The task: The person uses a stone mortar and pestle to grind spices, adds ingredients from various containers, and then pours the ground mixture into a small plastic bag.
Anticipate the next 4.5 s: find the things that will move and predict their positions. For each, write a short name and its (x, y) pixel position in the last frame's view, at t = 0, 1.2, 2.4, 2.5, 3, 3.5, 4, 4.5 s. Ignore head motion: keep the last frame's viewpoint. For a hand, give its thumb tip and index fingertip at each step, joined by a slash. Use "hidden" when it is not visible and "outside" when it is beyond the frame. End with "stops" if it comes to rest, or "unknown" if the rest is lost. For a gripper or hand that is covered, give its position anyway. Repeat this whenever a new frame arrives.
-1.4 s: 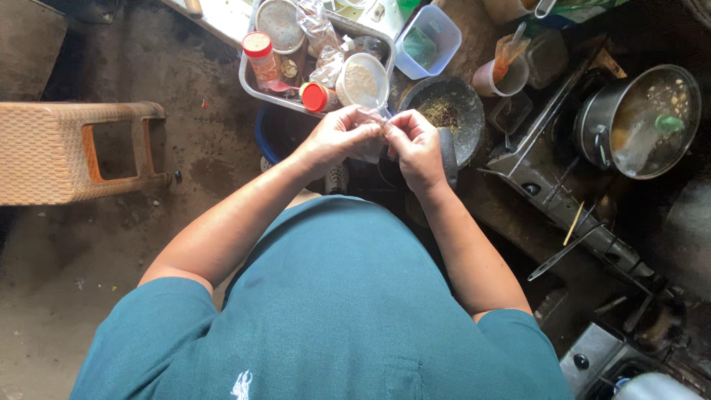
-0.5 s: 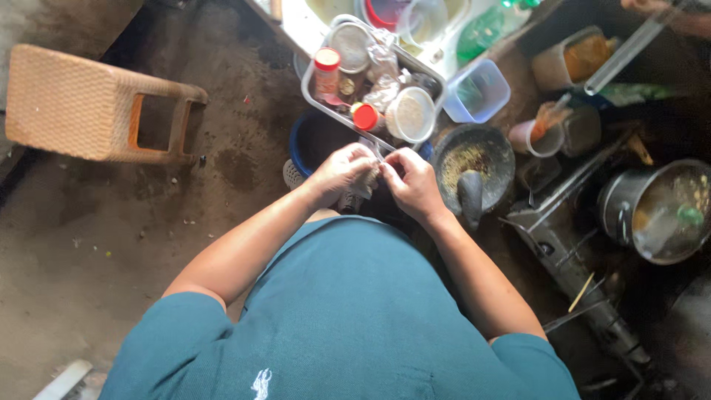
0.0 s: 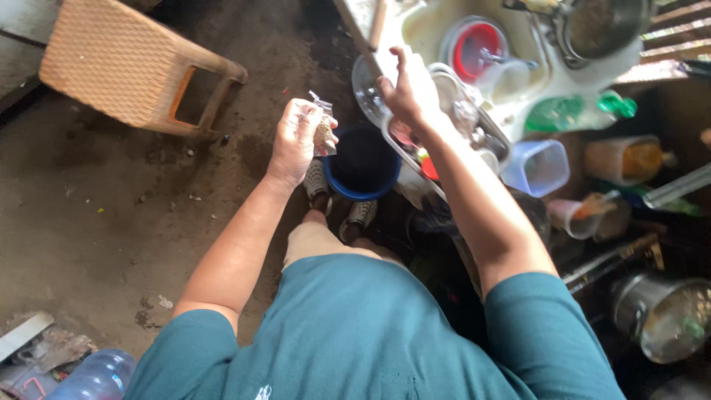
small clear plastic spice packet: (323, 130) (296, 82) (385, 114) (366, 112) (308, 149) (328, 139) (378, 238) (426, 261)
wooden-handled kitchen knife: (379, 18) (394, 147) (474, 50) (457, 36) (395, 27) (381, 38) (416, 54) (416, 54)
left hand: (314, 109)/(319, 113) (279, 64)/(279, 61) (373, 89)/(374, 89) (353, 88)/(358, 88) (296, 125)/(305, 124) (326, 121)/(333, 118) (387, 222)/(386, 225) (427, 301)/(429, 297)
right hand: (381, 78)/(392, 51) (414, 176)/(409, 161) (475, 101)/(485, 98) (457, 80)/(470, 75) (395, 54)/(412, 46) (384, 60)/(409, 40) (394, 237)/(401, 235) (468, 352)/(469, 352)

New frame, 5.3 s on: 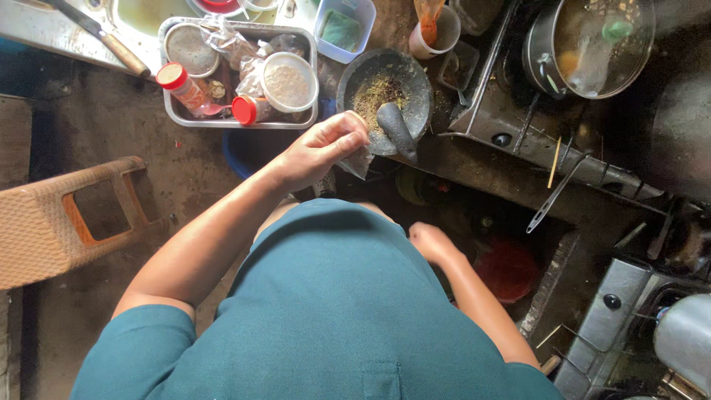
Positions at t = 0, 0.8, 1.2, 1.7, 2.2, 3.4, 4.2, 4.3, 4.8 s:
small clear plastic spice packet: (354, 159) (409, 99) (399, 82) (383, 88) (380, 86) (380, 85) (381, 83) stops
left hand: (357, 139)/(362, 146) (326, 168)/(328, 142) (265, 205)/(263, 195) (258, 202)/(255, 194) (256, 204)/(252, 196) stops
right hand: (406, 235)/(412, 237) (413, 108)/(410, 97) (401, 90)/(404, 81) (385, 95)/(388, 86) (382, 92)/(384, 86) (381, 91)/(382, 84) (382, 89)/(381, 83) stops

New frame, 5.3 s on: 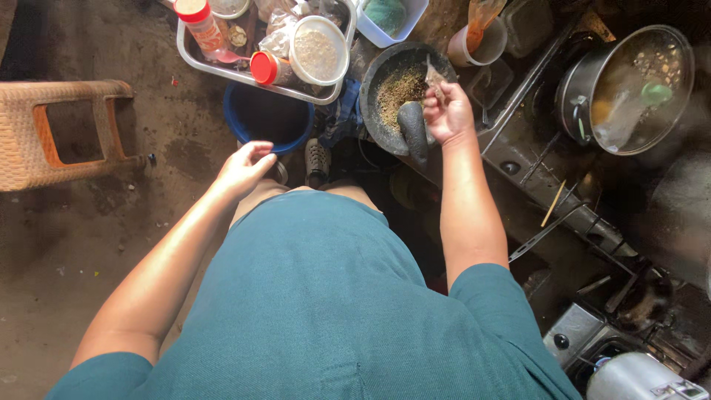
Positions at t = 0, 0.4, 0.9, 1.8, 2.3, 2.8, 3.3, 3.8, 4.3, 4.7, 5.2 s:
small clear plastic spice packet: (435, 82) (431, 71) (439, 80) (434, 83) (356, 109) (269, 109) (221, 49) (230, 47) stops
dark grey stone pestle: (413, 129) (413, 129) (413, 129) (413, 129) (413, 129) (413, 129) (413, 129) (418, 107) (439, 72) (424, 73) (418, 95)
left hand: (274, 157)/(272, 146) (309, 139)/(307, 124) (298, 148)/(295, 133) (296, 148)/(293, 133) (332, 118)/(336, 74) (270, 103)/(270, 99) (231, 55)/(229, 50) (232, 86)/(222, 57) (212, 175)/(205, 158) (220, 183)/(211, 169) (225, 185)/(214, 174)
right hand: (442, 83)/(436, 81) (433, 79)/(441, 70) (438, 85)/(442, 78) (444, 79)/(439, 76) (362, 85)/(357, 108) (344, 107)/(334, 128) (373, 120)/(365, 129) (411, 125)/(438, 98) (431, 82)/(453, 59) (415, 82)/(436, 67) (413, 101)/(438, 77)

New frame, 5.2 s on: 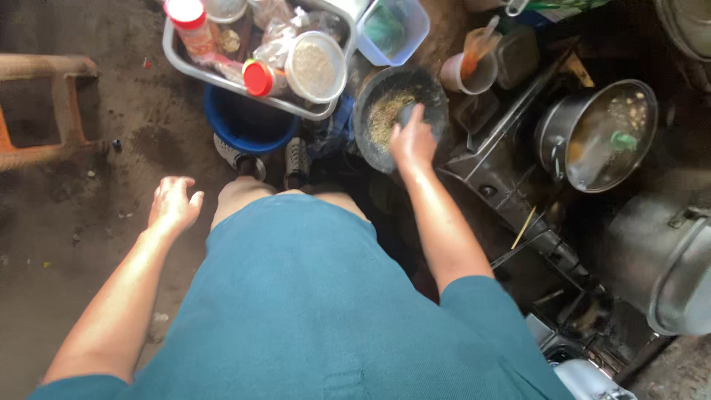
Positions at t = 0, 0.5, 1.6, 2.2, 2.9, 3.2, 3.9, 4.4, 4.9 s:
dark grey stone pestle: (408, 119) (434, 111) (415, 110) (406, 125) (401, 120) (404, 127) (410, 133) (401, 128) (420, 116)
right hand: (401, 121)/(426, 100) (425, 102)/(433, 97) (405, 111)/(424, 94) (400, 135)/(421, 114) (394, 130)/(415, 108) (396, 135)/(420, 113) (402, 132)/(418, 117) (391, 133)/(411, 114) (409, 119)/(429, 106)

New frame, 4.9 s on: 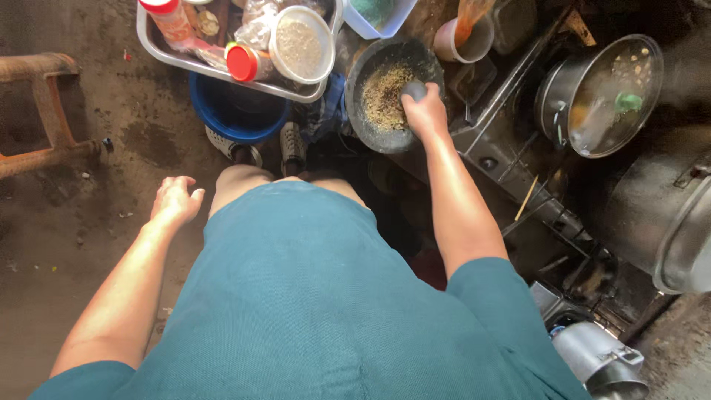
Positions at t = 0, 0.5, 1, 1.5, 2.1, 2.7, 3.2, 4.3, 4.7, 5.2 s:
dark grey stone pestle: (416, 96) (408, 117) (416, 114) (395, 125) (416, 108) (401, 114) (410, 104) (403, 92) (404, 107) (397, 93)
right hand: (404, 100)/(425, 85) (398, 127)/(422, 105) (408, 112)/(414, 106) (390, 126)/(410, 104) (411, 106)/(421, 99) (394, 119)/(410, 101) (404, 111)/(426, 87) (389, 100)/(413, 86) (393, 99)/(416, 84) (390, 92)/(412, 78)

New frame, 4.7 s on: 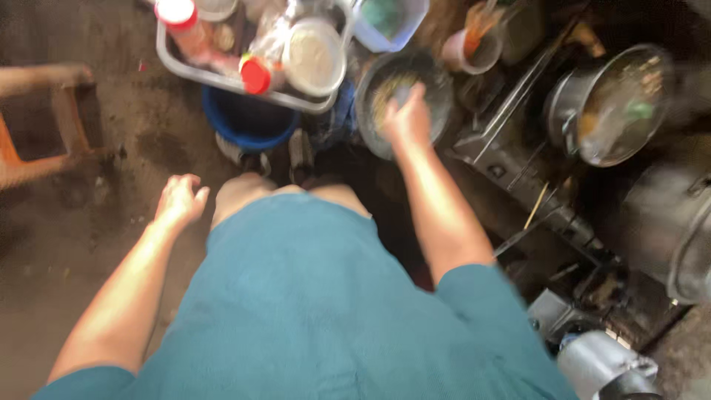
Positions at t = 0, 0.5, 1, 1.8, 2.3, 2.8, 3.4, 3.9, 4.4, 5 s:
dark grey stone pestle: (404, 98) (397, 84) (414, 111) (403, 86) (406, 81) (433, 73) (393, 98) (426, 93) (413, 112) (425, 100)
left hand: (206, 188)/(195, 177) (204, 191)/(192, 180) (206, 186)/(196, 174) (204, 190)/(192, 178) (206, 189)/(195, 179) (207, 181)/(196, 169) (205, 186)/(193, 174) (207, 179)/(196, 166) (224, 158)/(215, 146) (238, 120)/(229, 105)
right hand: (393, 90)/(416, 73) (390, 83)/(413, 68) (403, 103)/(418, 93) (399, 86)/(418, 69) (397, 89)/(418, 77) (417, 77)/(427, 72) (386, 109)/(413, 84) (416, 91)/(423, 88) (405, 119)/(430, 99) (416, 103)/(435, 88)

